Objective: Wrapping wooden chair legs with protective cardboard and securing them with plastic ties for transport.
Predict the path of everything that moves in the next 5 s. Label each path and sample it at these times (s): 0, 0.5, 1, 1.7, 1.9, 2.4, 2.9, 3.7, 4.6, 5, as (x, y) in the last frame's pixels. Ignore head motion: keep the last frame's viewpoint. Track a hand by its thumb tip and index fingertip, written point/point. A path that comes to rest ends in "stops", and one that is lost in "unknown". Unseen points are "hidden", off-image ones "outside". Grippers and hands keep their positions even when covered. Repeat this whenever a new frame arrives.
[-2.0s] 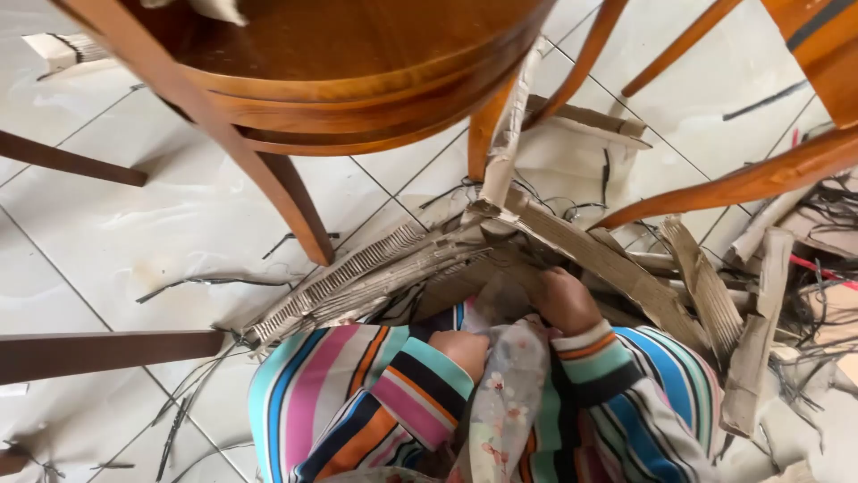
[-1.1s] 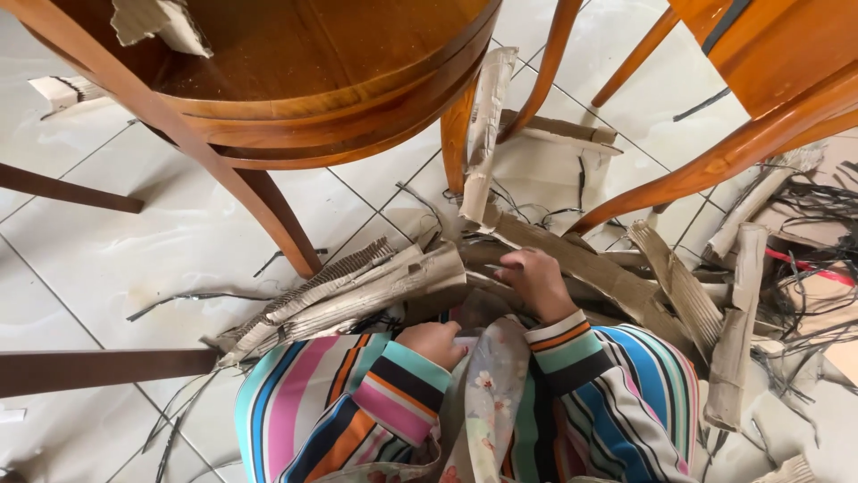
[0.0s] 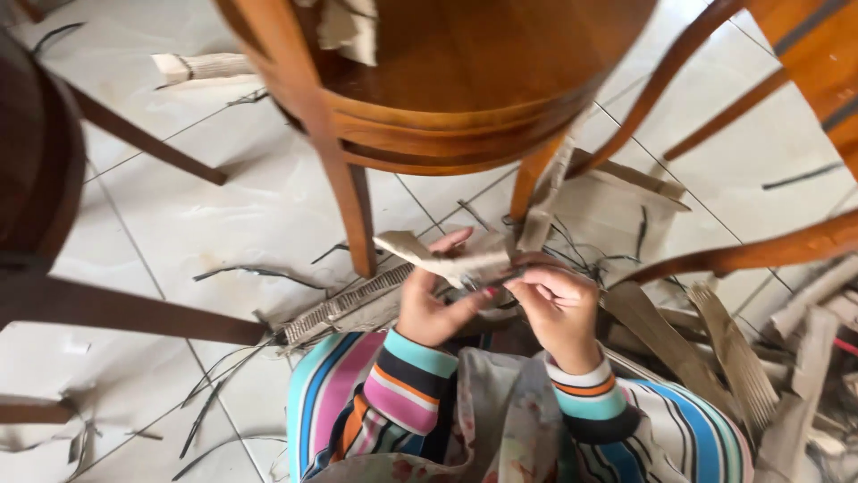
torn cardboard wrapping piece: (453, 260) (356, 223) (386, 232) (378, 222) (362, 221) (361, 218) (372, 228) (357, 187) (418, 197) (446, 200)
long corrugated cardboard strip: (351, 301) (337, 314) (438, 296) (435, 238) (432, 218) (335, 223) stops
black plastic tie: hidden hidden hidden hidden hidden (447, 276) (430, 276) (410, 212) hidden hidden
left hand: (503, 296)/(470, 229) (380, 236)/(366, 235) (403, 248)/(393, 239) (386, 247)/(379, 245) (366, 244)/(360, 244) (356, 241)/(357, 236) (376, 235)/(370, 228) (357, 183)/(356, 165) (415, 195)/(421, 182) (434, 197)/(437, 183)
right hand: (504, 282)/(511, 285) (414, 289)/(402, 259) (482, 278)/(480, 277) (487, 272)/(483, 226) (432, 271)/(412, 243) (433, 298)/(433, 259) (411, 276)/(422, 277) (391, 240)/(394, 211) (409, 230)/(418, 232) (451, 235)/(457, 234)

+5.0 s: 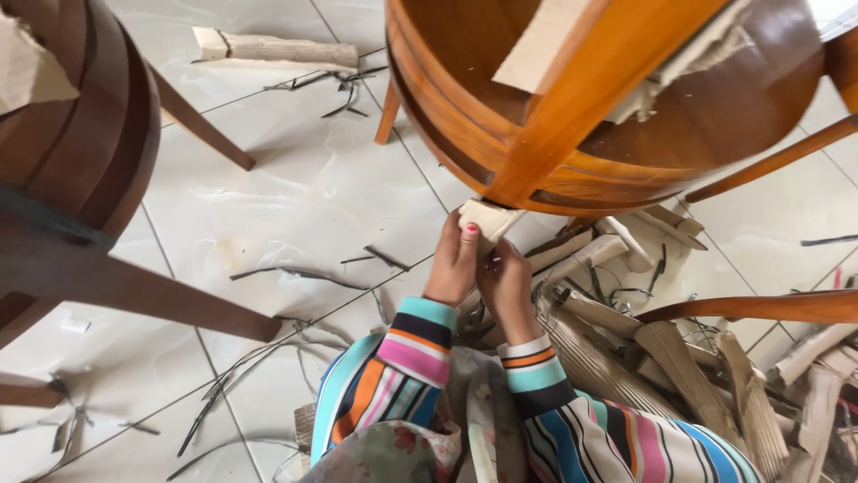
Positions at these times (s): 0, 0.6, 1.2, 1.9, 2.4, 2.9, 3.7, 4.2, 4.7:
torn cardboard wrapping piece: (484, 225) (455, 253) (468, 222) stops
black plastic tie: hidden (542, 247) (548, 249) (510, 217) (445, 188) (454, 210) (503, 230) (486, 256) (469, 213)
left hand: (472, 220)/(469, 204) (466, 244)/(447, 207) (443, 250)/(436, 221) (415, 207)/(448, 237) (395, 177)/(413, 176) (431, 230)/(439, 222) (490, 238)/(490, 232) (490, 246)/(494, 247) (477, 234)/(468, 236)
right hand: (475, 257)/(481, 256) (539, 253)/(534, 236) (564, 265)/(545, 241) (531, 214)/(525, 215) (514, 218)/(514, 220) (506, 240)/(502, 235) (513, 256)/(493, 251) (496, 281)/(486, 245) (482, 253)/(473, 258)

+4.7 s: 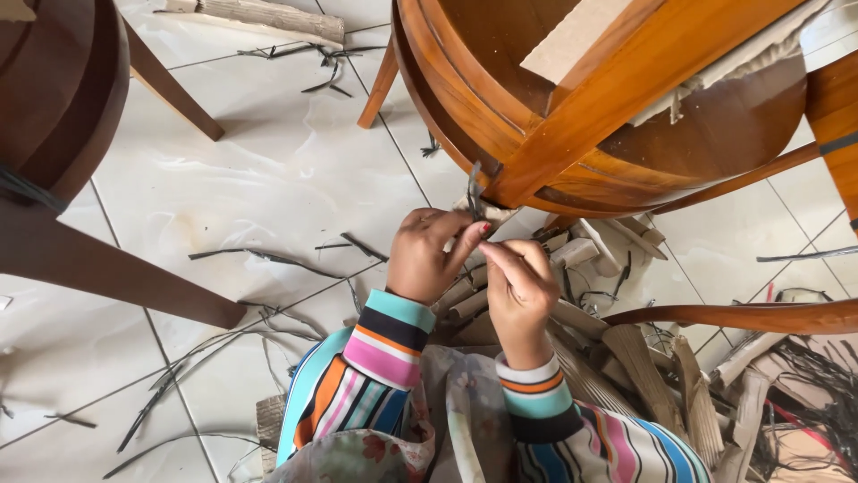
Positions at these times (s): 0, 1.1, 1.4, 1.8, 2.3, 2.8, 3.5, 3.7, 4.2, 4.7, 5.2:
black plastic tie: (476, 204) (469, 225) (485, 243) (488, 233) (492, 234) (493, 233) (466, 221) (474, 229) (506, 237) (490, 230) (485, 223)
left hand: (483, 226)/(472, 228) (463, 239)/(469, 240) (468, 235)/(480, 238) (464, 213)/(477, 217) (457, 212)/(472, 211) (444, 206)/(462, 216) (470, 226)/(463, 210) (475, 227)/(473, 222) (484, 229)/(489, 229) (485, 228)/(484, 230) (483, 225)/(480, 228)
right hand: (487, 245)/(478, 250) (493, 249)/(481, 244) (505, 250)/(508, 257) (489, 255)/(510, 246) (518, 230)/(508, 226) (542, 237)/(534, 238) (516, 225)/(512, 227) (524, 241)/(514, 244) (503, 258)/(491, 267) (493, 233)/(500, 230) (496, 233)/(501, 228)

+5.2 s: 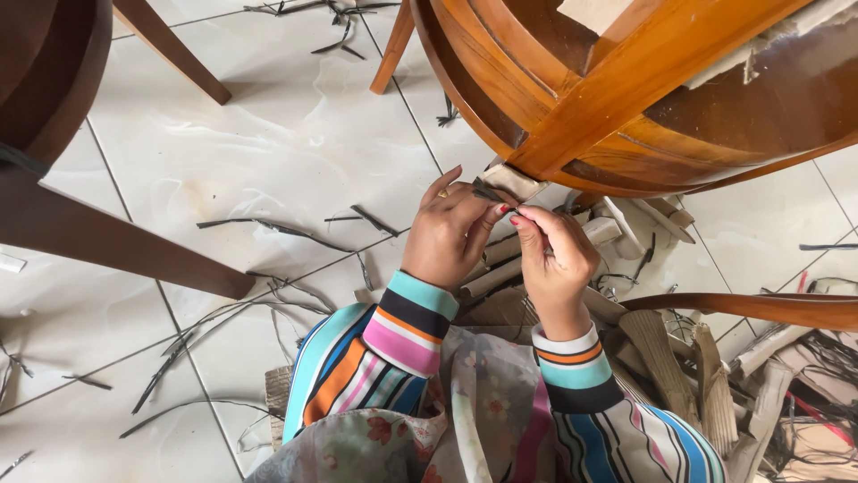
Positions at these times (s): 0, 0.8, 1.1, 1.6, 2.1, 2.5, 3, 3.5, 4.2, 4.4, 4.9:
black plastic tie: (501, 204) (507, 204) (510, 209) (506, 204) (514, 223) (513, 218) (496, 200) (492, 203) (486, 202) (486, 206) (493, 203)
left hand: (499, 206)/(495, 210) (503, 203)/(493, 209) (507, 202)/(495, 204) (500, 230)/(494, 186) (501, 218)/(498, 197) (500, 212)/(497, 205) (488, 226)/(479, 182) (477, 217)/(467, 165) (476, 216)/(445, 181) (473, 221)/(438, 200) (456, 192)/(427, 198)
right hand: (514, 216)/(519, 210) (547, 217)/(527, 221) (513, 220)/(517, 216) (518, 214)/(517, 208) (536, 215)/(522, 203) (512, 226)/(520, 212) (500, 205)/(501, 205) (492, 214)/(492, 211) (488, 213)/(484, 209) (483, 216)/(486, 208) (518, 208)/(520, 209)

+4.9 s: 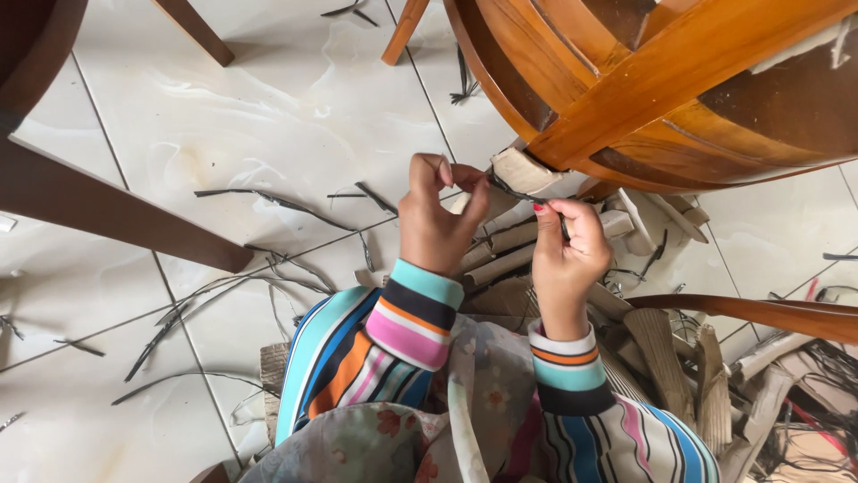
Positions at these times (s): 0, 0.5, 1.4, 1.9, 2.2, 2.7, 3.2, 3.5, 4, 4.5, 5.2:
black plastic tie: (516, 193) (547, 198) stops
black plastic tie: (269, 197) (269, 197) (269, 197) (509, 265) (543, 236) (518, 231) (477, 143) (477, 188) (476, 225) (481, 251) (476, 232)
left hand: (480, 180)/(450, 184) (433, 157)/(422, 129) (371, 224)/(375, 212) (482, 284)/(481, 304) (529, 260)/(523, 283) (462, 217)/(467, 197) (449, 175)/(443, 188) (455, 168)/(466, 159) (454, 234)/(461, 237) (475, 250)/(491, 250) (471, 241)/(461, 237)
right hand: (544, 201)/(546, 202) (449, 271)/(443, 265) (370, 259)/(363, 244) (542, 260)/(550, 252) (524, 294)/(532, 270) (550, 278)/(545, 272) (543, 212)/(537, 204) (526, 211)/(520, 204) (497, 250)/(498, 244) (478, 258)/(479, 261) (486, 253)/(477, 251)

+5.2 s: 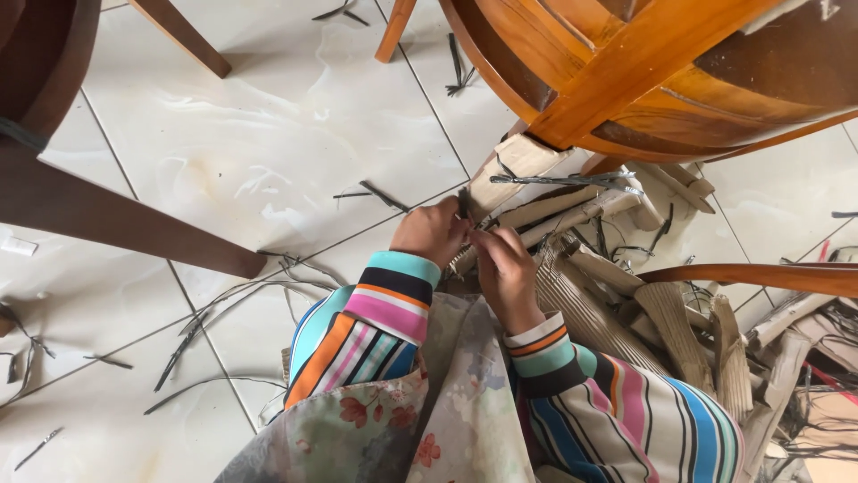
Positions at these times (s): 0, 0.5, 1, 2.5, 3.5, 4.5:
black plastic tie: (468, 215) (455, 218) (459, 227) (487, 225) (484, 217) (455, 205)
left hand: (465, 224)/(455, 222) (449, 240)/(445, 188) (468, 247)/(460, 241) (479, 241)/(476, 233) (479, 226)/(481, 219) (451, 228)/(435, 186)
right hand: (478, 236)/(468, 234) (478, 237)/(460, 230) (470, 236)/(459, 226) (493, 239)/(492, 240) (493, 228)/(490, 218) (469, 223)/(467, 223)

